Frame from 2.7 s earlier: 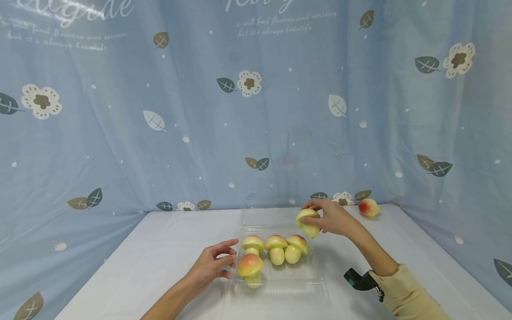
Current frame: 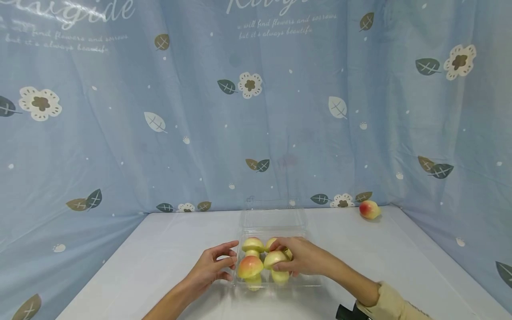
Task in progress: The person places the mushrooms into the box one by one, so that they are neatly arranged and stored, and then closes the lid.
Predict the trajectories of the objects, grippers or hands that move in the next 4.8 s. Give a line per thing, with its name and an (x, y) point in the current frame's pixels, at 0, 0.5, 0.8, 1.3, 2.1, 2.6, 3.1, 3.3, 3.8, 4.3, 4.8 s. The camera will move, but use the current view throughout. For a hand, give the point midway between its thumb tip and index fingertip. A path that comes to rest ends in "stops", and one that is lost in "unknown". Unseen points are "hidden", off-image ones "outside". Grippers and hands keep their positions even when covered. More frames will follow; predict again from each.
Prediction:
right hand: (269, 263) (272, 265) (276, 267) (281, 265) (305, 227) (337, 204) (357, 204) (359, 204) (361, 205) (370, 206) (375, 207)

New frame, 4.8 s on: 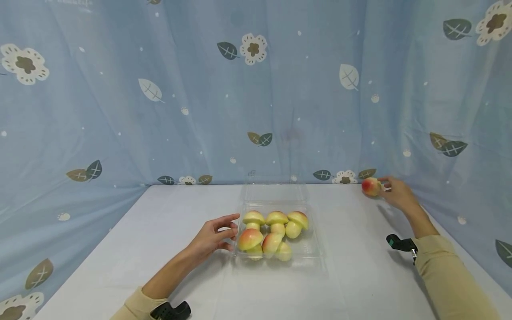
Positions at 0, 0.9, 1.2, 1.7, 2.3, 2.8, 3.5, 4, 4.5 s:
right hand: (380, 187) (370, 190) (369, 190) (372, 190) (370, 190) (371, 190) (369, 188) (367, 186) (360, 184)

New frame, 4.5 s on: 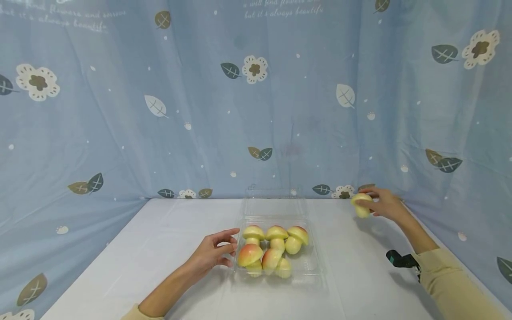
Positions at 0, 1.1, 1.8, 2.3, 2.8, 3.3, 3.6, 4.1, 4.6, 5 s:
yellow toy mushroom with red-tinted cap: (362, 204) (343, 209) (329, 216) (318, 224) (311, 235) (305, 246) (302, 251) (301, 252) (298, 259) (300, 260)
right hand: (359, 198) (339, 202) (325, 211) (313, 219) (305, 230) (298, 242) (296, 247) (296, 247) (297, 253) (300, 253)

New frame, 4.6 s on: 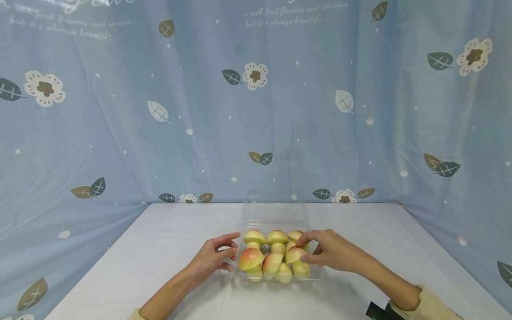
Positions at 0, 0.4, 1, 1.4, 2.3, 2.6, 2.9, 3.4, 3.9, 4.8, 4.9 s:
clear plastic box with hinged lid: (278, 251) (278, 251) (278, 251) (278, 251) (278, 251) (278, 251) (278, 251) (279, 250) (279, 248) (280, 235) (280, 234)
right hand: (297, 256) (300, 256) (303, 248) (308, 232) (310, 210) (310, 211) (309, 210) (307, 209) (308, 205) (309, 198) (309, 197)

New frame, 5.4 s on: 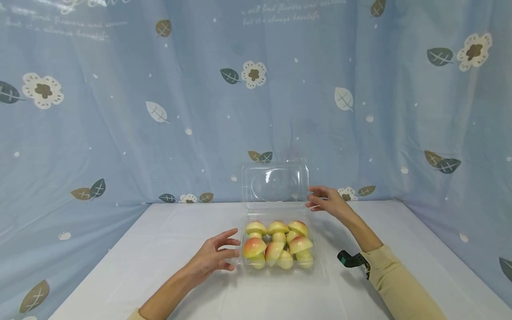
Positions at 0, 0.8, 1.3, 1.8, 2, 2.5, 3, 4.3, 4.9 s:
right hand: (308, 195) (311, 182) (306, 182) (310, 189) (310, 192) (313, 199) (312, 208) (310, 229) (307, 229)

